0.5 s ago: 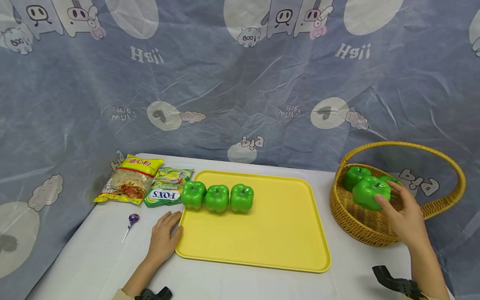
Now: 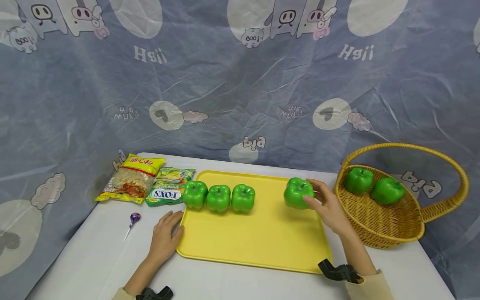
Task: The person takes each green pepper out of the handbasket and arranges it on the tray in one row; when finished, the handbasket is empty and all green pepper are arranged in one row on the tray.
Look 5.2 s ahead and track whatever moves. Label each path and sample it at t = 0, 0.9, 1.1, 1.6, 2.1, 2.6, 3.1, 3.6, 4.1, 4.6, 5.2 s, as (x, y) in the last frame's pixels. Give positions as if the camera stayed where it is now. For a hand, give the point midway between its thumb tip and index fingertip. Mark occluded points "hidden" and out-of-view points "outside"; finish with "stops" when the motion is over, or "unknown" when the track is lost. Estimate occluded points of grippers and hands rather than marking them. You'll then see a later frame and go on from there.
green bell pepper: (299, 193) (268, 201) stops
right hand: (312, 189) (277, 196) (278, 196) (305, 190) (377, 166) (381, 153) (371, 162) (369, 167) (366, 173) (366, 174) (380, 179)

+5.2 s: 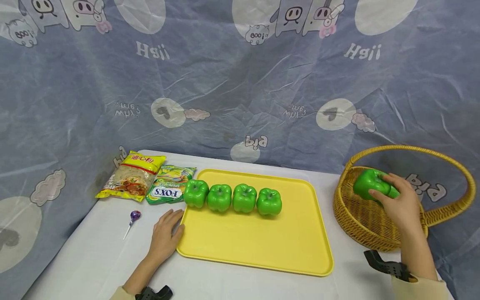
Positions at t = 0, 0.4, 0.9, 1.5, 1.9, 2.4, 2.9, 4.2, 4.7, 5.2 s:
green bell pepper: (371, 184) (337, 197) (300, 203) (293, 206) stops
right hand: (385, 181) (347, 196) (308, 203) (301, 203) (304, 203) (349, 186) (415, 166) (412, 184) (406, 188) (404, 190)

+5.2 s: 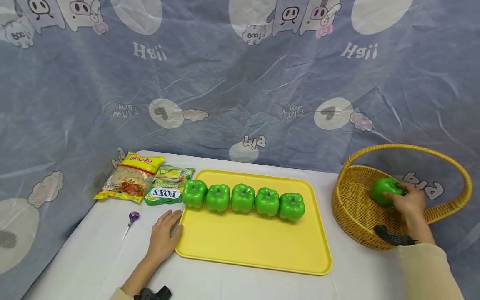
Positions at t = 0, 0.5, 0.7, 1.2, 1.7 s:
green bell pepper: (387, 191) (387, 187) (388, 189) (355, 199) hidden
right hand: (402, 189) (402, 184) (401, 186) (369, 201) unknown

